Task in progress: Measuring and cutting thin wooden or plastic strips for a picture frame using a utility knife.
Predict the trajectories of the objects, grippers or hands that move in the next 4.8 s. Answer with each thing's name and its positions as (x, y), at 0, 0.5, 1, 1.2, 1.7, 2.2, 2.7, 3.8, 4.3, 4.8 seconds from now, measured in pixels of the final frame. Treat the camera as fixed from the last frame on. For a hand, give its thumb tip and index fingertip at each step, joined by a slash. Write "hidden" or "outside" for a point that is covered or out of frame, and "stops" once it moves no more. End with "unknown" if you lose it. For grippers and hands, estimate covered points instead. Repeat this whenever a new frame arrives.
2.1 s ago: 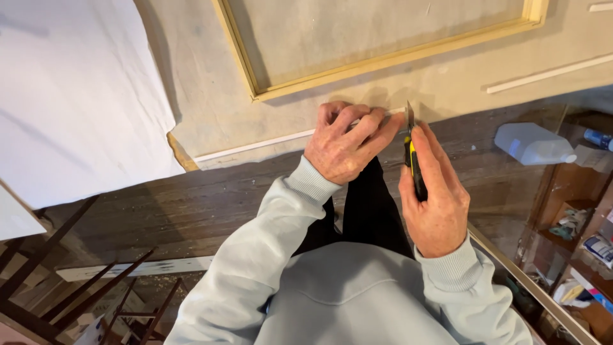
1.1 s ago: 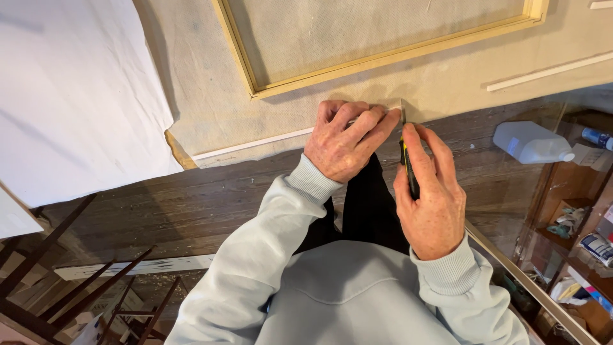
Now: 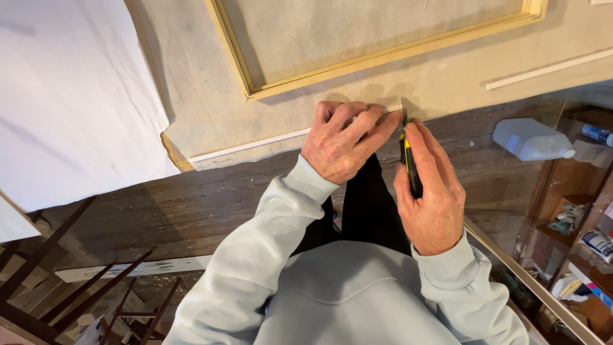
yellow and black utility knife: (408, 150) (405, 151) (405, 157) (401, 154) (410, 157) (460, 93) (456, 74) (455, 151) (474, 165) (383, 164)
thin white strip: (296, 134) (296, 134) (296, 134) (296, 134) (296, 134) (285, 148) (301, 205) (295, 178) (342, 167) (287, 145)
left hand: (381, 123)/(401, 112) (379, 123)/(399, 113) (383, 130)/(398, 113) (381, 129)/(398, 111) (379, 129)/(393, 114) (355, 128)/(360, 122) (346, 194)/(352, 189) (329, 170)/(337, 165) (342, 171)/(332, 158) (276, 134)/(273, 137)
right hand: (400, 160)/(405, 125) (398, 160)/(402, 126) (400, 164)/(401, 127) (397, 163)/(398, 128) (410, 163)/(399, 129) (428, 79)/(455, 76) (432, 65)/(456, 69) (401, 150)/(432, 147) (402, 179)/(435, 168) (381, 168)/(369, 151)

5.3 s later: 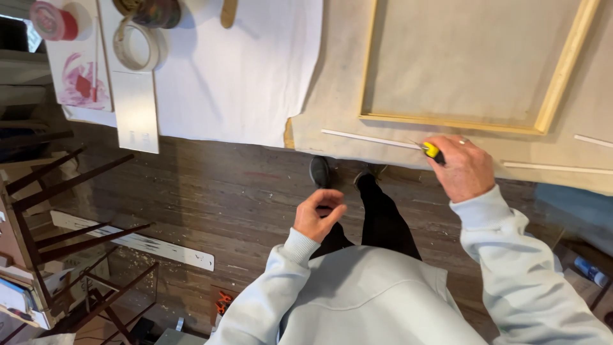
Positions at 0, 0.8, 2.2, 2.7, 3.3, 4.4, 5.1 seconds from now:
yellow and black utility knife: (432, 151) (202, 184) (200, 176) (199, 175) (194, 174) (358, 198) (373, 170)
thin white strip: (397, 144) hidden hidden hidden hidden (427, 145) (427, 145)
small piece of white tape: hidden hidden hidden hidden (187, 152) (359, 159) (359, 136)
left hand: (345, 207)/(339, 194) (179, 157)/(178, 150) (183, 161)/(184, 149) (184, 162)/(184, 149) (181, 163)/(179, 150) (297, 184)/(302, 168) (350, 155)/(355, 135)
right hand: (428, 157)/(425, 141) (197, 190)/(207, 159) (196, 178)/(203, 154) (195, 177)/(199, 152) (191, 179)/(192, 154) (348, 198)/(368, 172) (365, 170)/(376, 142)

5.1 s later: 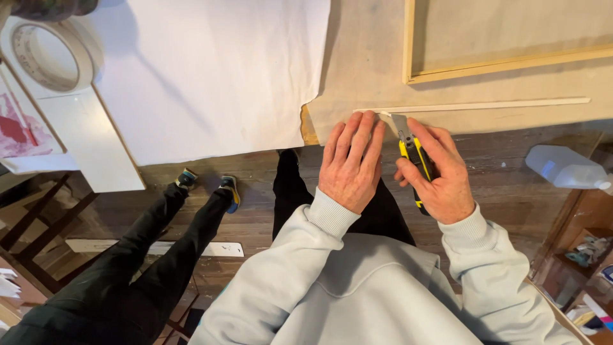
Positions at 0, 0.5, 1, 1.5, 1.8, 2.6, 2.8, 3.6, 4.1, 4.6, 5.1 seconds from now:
yellow and black utility knife: (413, 158) (411, 157) (412, 157) (410, 156) (415, 157) (420, 125) (419, 121) (425, 127) (423, 126) (421, 125) (432, 127)
thin white strip: (474, 105) (474, 105) (474, 105) (474, 105) (474, 105) (467, 104) (467, 106) (465, 108) (464, 106) (463, 107) (455, 109)
left hand: (379, 145)/(383, 119) (377, 143)/(383, 115) (377, 143)/(382, 112) (377, 142)/(382, 110) (373, 140)/(382, 108) stops
right hand: (401, 160)/(410, 121) (400, 158)/(409, 120) (400, 158)/(408, 120) (399, 157)/(406, 120) (403, 155)/(411, 117) (392, 111)/(410, 92) (392, 109)/(412, 92) (399, 113)/(423, 99) (396, 112)/(422, 98) (395, 114)/(420, 101) (406, 115)/(431, 100)

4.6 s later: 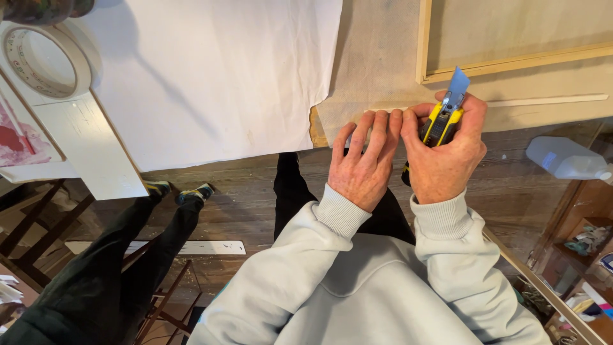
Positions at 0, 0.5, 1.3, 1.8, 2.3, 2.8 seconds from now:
yellow and black utility knife: (441, 123) (452, 125) (331, 206) (188, 224) (189, 221) (202, 216)
thin white strip: (489, 103) (482, 105) (443, 126) hidden hidden hidden
left hand: (382, 139)/(399, 109) (382, 140)/(393, 111) (303, 205)/(305, 191) (171, 216)/(163, 203) (181, 210)/(171, 193) (180, 209)/(168, 191)
right hand: (411, 110)/(440, 97) (423, 111)/(453, 95) (321, 205)/(330, 171) (190, 222)/(183, 193) (186, 217)/(182, 189) (201, 213)/(191, 185)

